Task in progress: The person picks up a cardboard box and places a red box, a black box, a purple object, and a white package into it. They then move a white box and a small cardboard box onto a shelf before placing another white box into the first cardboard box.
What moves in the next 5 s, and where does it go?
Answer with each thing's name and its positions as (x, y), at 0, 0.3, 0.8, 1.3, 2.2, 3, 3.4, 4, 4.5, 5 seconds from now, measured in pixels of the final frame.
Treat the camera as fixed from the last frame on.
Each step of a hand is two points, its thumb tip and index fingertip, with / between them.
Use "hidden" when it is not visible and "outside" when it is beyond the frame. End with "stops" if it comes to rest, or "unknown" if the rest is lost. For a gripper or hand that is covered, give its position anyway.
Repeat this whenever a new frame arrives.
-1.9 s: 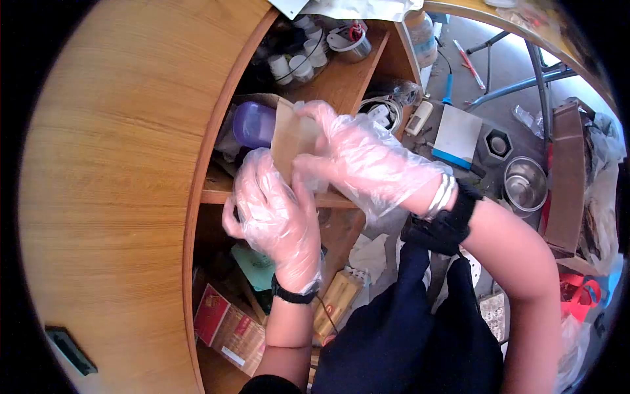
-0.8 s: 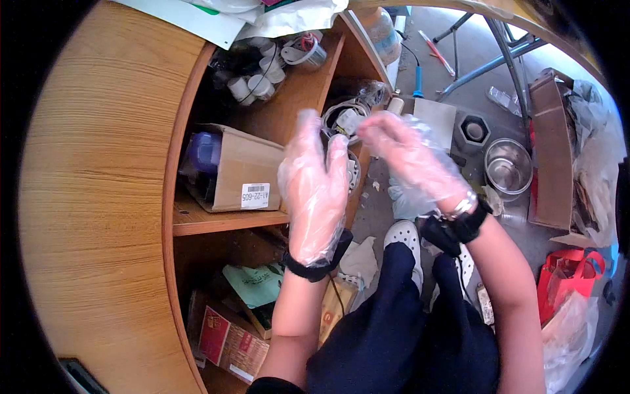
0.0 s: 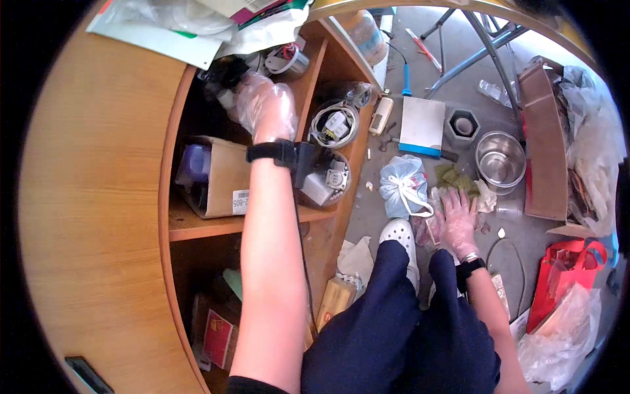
open cardboard box with barcode label, filled with items: (219, 177) (219, 177) (219, 177) (219, 177) (219, 177) (219, 177) (219, 177) (232, 173) (439, 185) (455, 180)
flat white medicine box with printed text: hidden hidden hidden hidden hidden (250, 81) (277, 229) (284, 290) (306, 209) (420, 199)
left hand: (268, 83)/(254, 76) (260, 72)/(254, 70) (273, 51)/(255, 56) (277, 16)/(265, 23) (250, 27)/(243, 37) (280, 85)/(209, 107) (337, 256)/(267, 240) (300, 295)/(233, 293) (342, 267)/(244, 243) (416, 250)/(423, 254)
right hand: (438, 211)/(445, 192) (438, 212)/(444, 193) (438, 212)/(444, 196) (437, 212)/(442, 194) (437, 213)/(444, 195) (438, 212)/(444, 192) (384, 177)/(365, 149) (289, 172)/(276, 167) (456, 243)/(454, 238) (445, 243)/(441, 236)

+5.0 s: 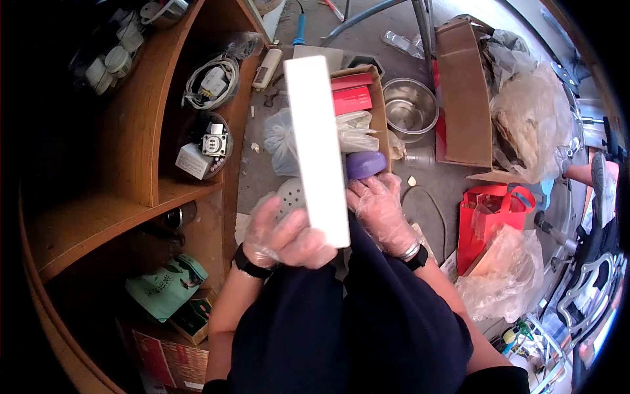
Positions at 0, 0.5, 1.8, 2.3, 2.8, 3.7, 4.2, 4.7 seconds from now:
open cardboard box with barcode label, filled with items: (358, 128) (358, 155) (348, 135) (348, 134) (351, 136) (356, 121) (107, 179) (84, 181)
flat white medicine box with printed text: (317, 153) (299, 122) (247, 216) (249, 216) (256, 183) (259, 190) (273, 239) (253, 214)
left hand: (321, 216)/(332, 223) (315, 180)/(208, 126) (194, 194)/(247, 171) (196, 195)/(247, 173) (220, 184)/(241, 159) (265, 181)/(238, 156) (261, 201)/(249, 174) (258, 201)/(229, 163)
right hand: (353, 201)/(347, 193) (349, 201)/(342, 194) (348, 201)/(344, 196) (347, 201)/(344, 196) (353, 203)/(345, 197) (383, 209)/(381, 207) (201, 239)/(170, 228) (89, 151)/(56, 139)

